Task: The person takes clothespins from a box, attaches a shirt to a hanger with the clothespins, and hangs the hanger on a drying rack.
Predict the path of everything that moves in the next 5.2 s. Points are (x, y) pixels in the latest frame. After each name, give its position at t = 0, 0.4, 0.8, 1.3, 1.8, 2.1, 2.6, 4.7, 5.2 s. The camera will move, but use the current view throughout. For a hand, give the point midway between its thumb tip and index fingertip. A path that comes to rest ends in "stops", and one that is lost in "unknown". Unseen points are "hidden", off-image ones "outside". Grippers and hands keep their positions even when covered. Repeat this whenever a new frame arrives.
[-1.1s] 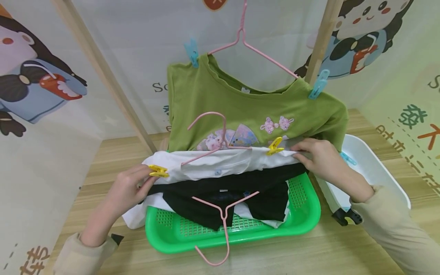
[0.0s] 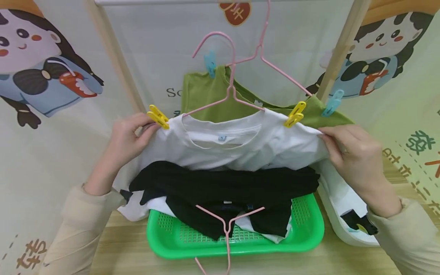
white T-shirt: (227, 155) (228, 144) (232, 138) (235, 139) (235, 142) (239, 141) stops
pink wire hanger: (231, 95) (237, 58) (241, 41) (241, 41) (240, 54) stops
yellow clothespin: (158, 117) (158, 82) (162, 70) (166, 69) (170, 77) (178, 77) stops
yellow clothespin: (296, 115) (302, 81) (306, 67) (305, 65) (299, 79) stops
black cartoon T-shirt: (225, 191) (225, 191) (225, 191) (225, 191) (225, 191) (225, 191) (225, 191) (225, 191) (238, 193)
left hand: (159, 127) (158, 96) (161, 83) (165, 82) (170, 90) (169, 90) (173, 117) (168, 200) (167, 195)
right hand: (307, 131) (319, 105) (327, 93) (325, 91) (316, 104) (317, 104) (327, 112) unknown

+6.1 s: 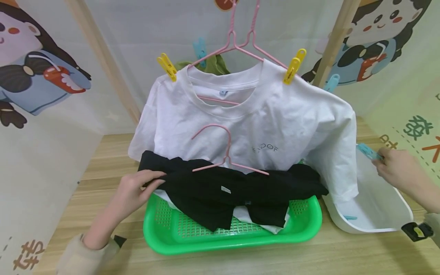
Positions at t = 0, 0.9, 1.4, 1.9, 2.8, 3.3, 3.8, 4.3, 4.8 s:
pink wire hanger: (228, 160) (228, 153) (228, 152) (230, 151) (233, 136) (232, 135) (233, 132) stops
blue clothespin: (369, 153) (373, 150) (334, 156) (269, 162) (187, 167) (185, 167) (183, 168) stops
right hand: (360, 159) (365, 155) (332, 164) (269, 163) (201, 162) unknown

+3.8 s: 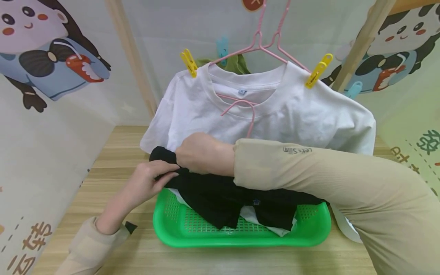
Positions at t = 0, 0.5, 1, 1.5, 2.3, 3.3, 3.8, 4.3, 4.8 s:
pink wire hanger: (250, 131) (246, 133) (246, 131) (243, 148) (240, 150) stops
blue clothespin: (359, 226) (359, 226) (359, 226) (359, 226) (359, 226) (359, 226) (362, 224) (363, 213) (387, 203)
right hand: (189, 160) (197, 157) (199, 155) (232, 157) (321, 162) (345, 214) (347, 220) (350, 209) (366, 198)

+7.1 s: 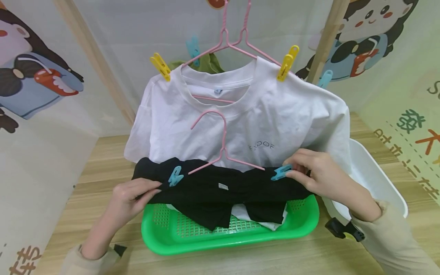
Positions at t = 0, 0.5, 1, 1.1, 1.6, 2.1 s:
pink wire hanger: (223, 154) (224, 153) (223, 153) (224, 153) (219, 145) hidden
blue clothespin: (176, 176) (176, 176) (176, 176) (176, 176) (167, 168) hidden
blue clothespin: (282, 172) (282, 170) (282, 170) (282, 170) (287, 162) hidden
left hand: (160, 186) (161, 185) (161, 186) (160, 186) (153, 177) unknown
right hand: (275, 170) (278, 173) (289, 179) (290, 179) (296, 169) unknown

